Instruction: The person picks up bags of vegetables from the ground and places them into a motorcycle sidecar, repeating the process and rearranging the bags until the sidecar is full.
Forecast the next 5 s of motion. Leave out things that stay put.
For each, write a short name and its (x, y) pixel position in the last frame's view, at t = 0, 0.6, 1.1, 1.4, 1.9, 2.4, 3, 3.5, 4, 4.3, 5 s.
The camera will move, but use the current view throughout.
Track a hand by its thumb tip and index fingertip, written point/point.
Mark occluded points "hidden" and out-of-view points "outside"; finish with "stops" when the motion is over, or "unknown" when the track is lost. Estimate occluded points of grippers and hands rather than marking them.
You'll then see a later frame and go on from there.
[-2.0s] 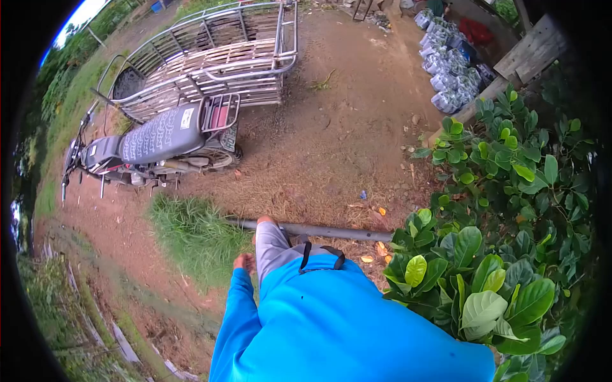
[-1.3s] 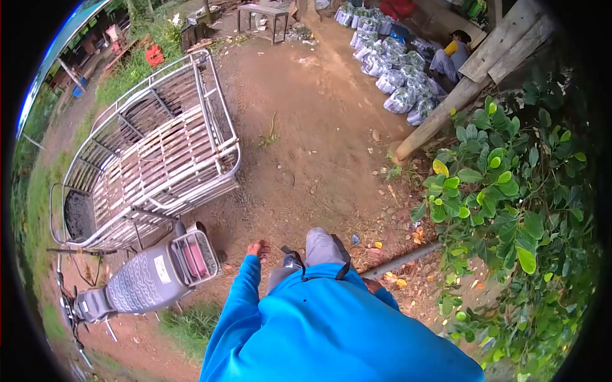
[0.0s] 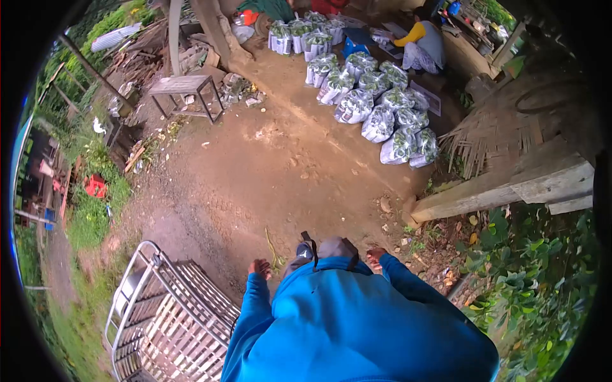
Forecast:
left hand: (258, 256)/(262, 258) (243, 187)/(244, 192) (250, 118)/(250, 125) (252, 98)/(253, 103) (253, 87)/(254, 90) (254, 99)/(255, 105) (258, 72)/(258, 78) (249, 63)/(247, 65) (258, 50)/(256, 50) (256, 52)/(254, 55) (303, 19)/(304, 18)
right hand: (366, 252)/(367, 255) (335, 184)/(336, 188) (337, 143)/(338, 146) (329, 153)/(327, 159) (326, 109)/(324, 114) (343, 93)/(343, 96) (338, 105)/(339, 106) (315, 81)/(312, 85) (311, 101)/(309, 104) (318, 74)/(317, 77) (320, 30)/(322, 30)

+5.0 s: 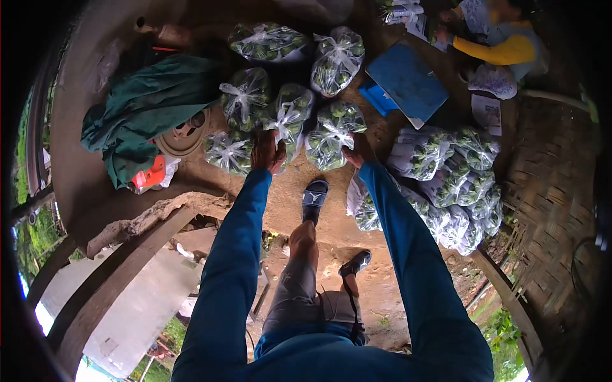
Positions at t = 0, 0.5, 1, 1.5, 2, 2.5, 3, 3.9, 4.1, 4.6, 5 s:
clear plastic bag of green vegetables: (334, 135) (335, 133) (360, 170) (373, 327) outside outside outside outside outside outside outside
clear plastic bag of green vegetables: (289, 118) (290, 119) (291, 120) (289, 140) (302, 244) (362, 303) (380, 328) outside outside outside outside
left hand: (282, 142)/(277, 130) (292, 131)/(284, 118) (286, 133)/(285, 116) (293, 152)/(282, 145) (337, 288)/(330, 276) (374, 336)/(367, 332) (396, 344)/(390, 345) outside outside outside outside
right hand: (343, 144)/(346, 135) (332, 139)/(340, 135) (341, 192)/(349, 192) (350, 345)/(354, 340) outside/(322, 381) outside outside outside outside outside outside

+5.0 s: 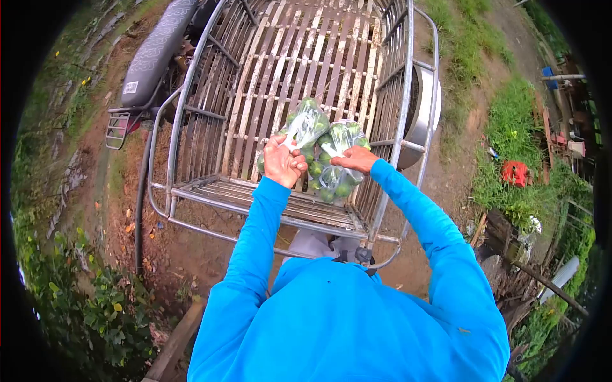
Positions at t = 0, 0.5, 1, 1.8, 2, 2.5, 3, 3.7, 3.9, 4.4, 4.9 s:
clear plastic bag of green vegetables: (339, 162) (354, 167) (355, 165) (347, 208) stops
clear plastic bag of green vegetables: (302, 134) (323, 152) (322, 152) (320, 182) stops
left hand: (284, 135)/(295, 142) (321, 154)/(325, 160) (323, 156)/(328, 160) (293, 273)/(302, 266) (291, 318)/(297, 309) (338, 353)/(341, 347) (354, 375)/(357, 372) (372, 379)/(374, 380) outside outside outside
right hand: (333, 160)/(348, 164) (348, 179)/(356, 176) (352, 177)/(361, 168) (326, 239)/(323, 226) (331, 242)/(324, 223) (336, 213)/(336, 196) (327, 329)/(328, 320) (312, 371)/(313, 366) outside outside outside

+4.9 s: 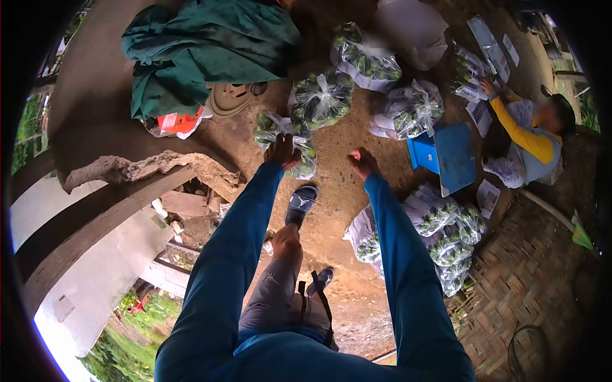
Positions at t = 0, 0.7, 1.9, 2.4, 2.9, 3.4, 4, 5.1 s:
clear plastic bag of green vegetables: (286, 143) (285, 144) (280, 174) (305, 287) (356, 314) (374, 342) (359, 368) outside
clear plastic bag of green vegetables: (321, 98) (317, 98) (357, 335) (320, 378) outside outside outside outside
left hand: (297, 148)/(291, 135) (296, 142)/(291, 133) (279, 171)/(276, 165) (329, 321)/(319, 306) (373, 332)/(368, 327) (390, 355)/(384, 354) (372, 379)/(369, 378) outside
right hand: (347, 155)/(352, 151) (313, 96)/(325, 86) (359, 365)/(359, 355) outside outside outside outside outside

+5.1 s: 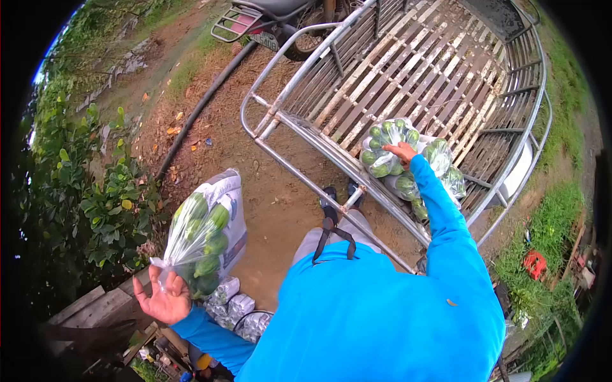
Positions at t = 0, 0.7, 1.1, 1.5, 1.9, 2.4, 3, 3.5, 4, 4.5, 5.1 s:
clear plastic bag of green vegetables: (207, 234) (330, 86) (373, 88) (376, 116) (372, 111) (355, 115) (334, 143) hidden hidden hidden hidden
clear plastic bag of green vegetables: (388, 148) (395, 145) (401, 143) (404, 143) (397, 141) (393, 139) (357, 161) hidden hidden hidden hidden
left hand: (133, 277)/(150, 269) (242, 14)/(260, 36) (341, 43)/(348, 57) (366, 94)/(366, 110) (356, 99)/(362, 109) (374, 141)/(366, 135) (315, 223)/(315, 223) (270, 314)/(276, 313) (312, 346)/(312, 347) (321, 366)/(322, 359) (333, 381)/(332, 378)
right hand: (386, 147)/(393, 148) (391, 154)/(398, 144) (399, 153)/(404, 144) (402, 152)/(404, 145) (397, 151)/(399, 145) (390, 146)/(398, 138) (344, 130)/(346, 122) (271, 257)/(266, 251) (284, 261)/(283, 258) (243, 346)/(243, 342) (274, 362)/(273, 359)

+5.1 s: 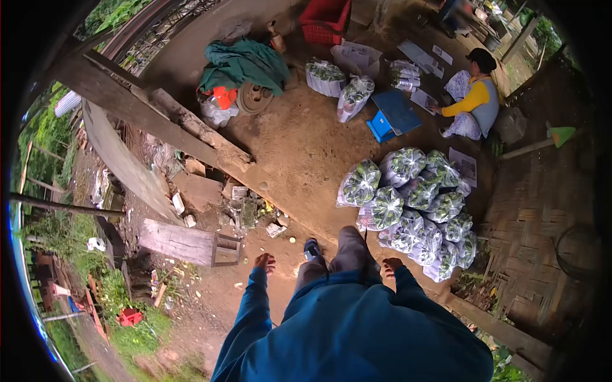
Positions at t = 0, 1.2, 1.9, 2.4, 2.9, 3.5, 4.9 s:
clear plastic bag of green vegetables: (325, 77) (325, 77) (326, 77) (325, 76) (327, 76) (331, 74) (380, 199)
clear plastic bag of green vegetables: (355, 97) (355, 97) (358, 98) (357, 96) (354, 97) (346, 98) (248, 265)
left hand: (268, 252)/(273, 256) (305, 61)/(305, 65) (326, 66)/(322, 68) (326, 66)/(321, 68) (325, 66)/(322, 67) (328, 62)/(324, 63) (395, 182)/(386, 184)
right hand: (382, 258)/(382, 261) (360, 95)/(360, 100) (357, 80)/(363, 81) (358, 77)/(364, 78) (357, 79)/(360, 83) (351, 75)/(352, 83) (233, 293)/(234, 286)

